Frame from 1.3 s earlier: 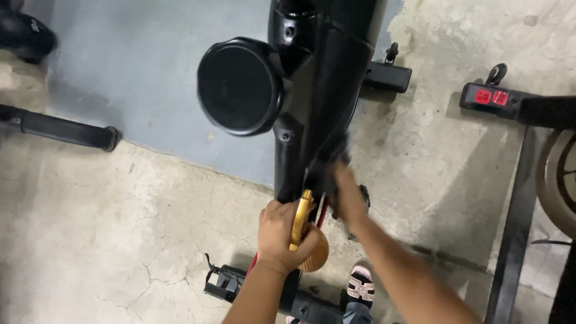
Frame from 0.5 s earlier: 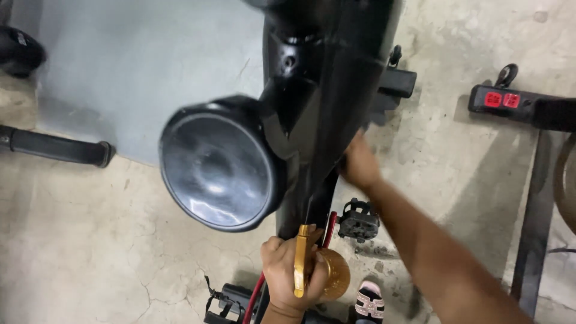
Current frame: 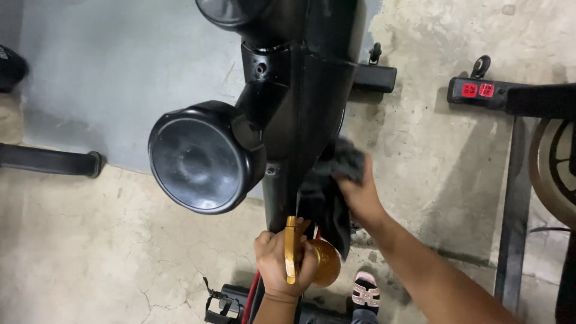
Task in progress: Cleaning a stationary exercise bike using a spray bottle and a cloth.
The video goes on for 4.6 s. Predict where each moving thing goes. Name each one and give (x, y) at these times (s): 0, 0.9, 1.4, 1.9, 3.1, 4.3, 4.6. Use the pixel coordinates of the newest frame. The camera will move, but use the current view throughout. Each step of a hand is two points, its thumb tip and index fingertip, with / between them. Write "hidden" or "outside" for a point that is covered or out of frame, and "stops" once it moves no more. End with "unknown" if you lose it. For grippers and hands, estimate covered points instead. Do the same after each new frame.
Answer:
gold spray bottle: (311, 257) (316, 265) (316, 279) outside outside outside outside
dark gray cloth: (335, 184) (326, 206) (326, 200) (327, 303) (313, 241) (310, 261) outside
left hand: (307, 245)/(305, 225) (310, 251)/(310, 237) (310, 265)/(312, 247) outside/(287, 284) outside/(285, 308) outside/(303, 301) outside
right hand: (335, 182)/(342, 157) (336, 224)/(330, 200) (329, 225)/(325, 209) (333, 296)/(329, 292) (306, 247)/(304, 235) (301, 293)/(302, 270) outside/(343, 313)

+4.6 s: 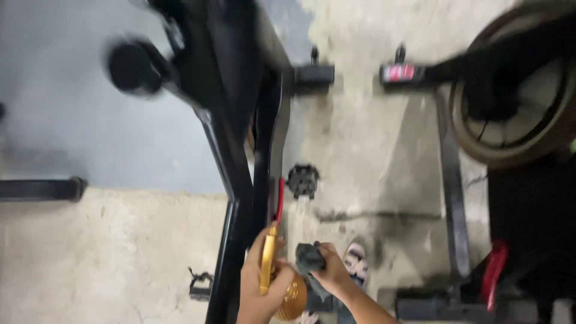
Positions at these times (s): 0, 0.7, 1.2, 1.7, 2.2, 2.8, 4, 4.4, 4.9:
gold spray bottle: (282, 281) (336, 315) (178, 255) (181, 151) (217, 93) (253, 139) (267, 163) (259, 165) (268, 161)
dark gray cloth: (311, 263) (435, 205) (495, 128) (267, 41) (255, 81) (258, 97) (302, 43) (258, 5) (278, 50)
left hand: (286, 265)/(271, 223) (347, 279)/(299, 212) (203, 212)/(106, 16) (188, 121)/(163, 72) (235, 92)/(212, 55) (248, 116)/(250, 119) (289, 165)/(277, 153) (262, 137)/(258, 142) (256, 138)/(265, 144)
right hand: (309, 264)/(310, 252) (483, 192)/(448, 194) outside/(529, 87) (270, 25)/(270, 21) (248, 42)/(254, 33) (243, 54)/(246, 55) (270, 35)/(263, 47) (275, 21)/(265, 32) (274, 23)/(260, 31)

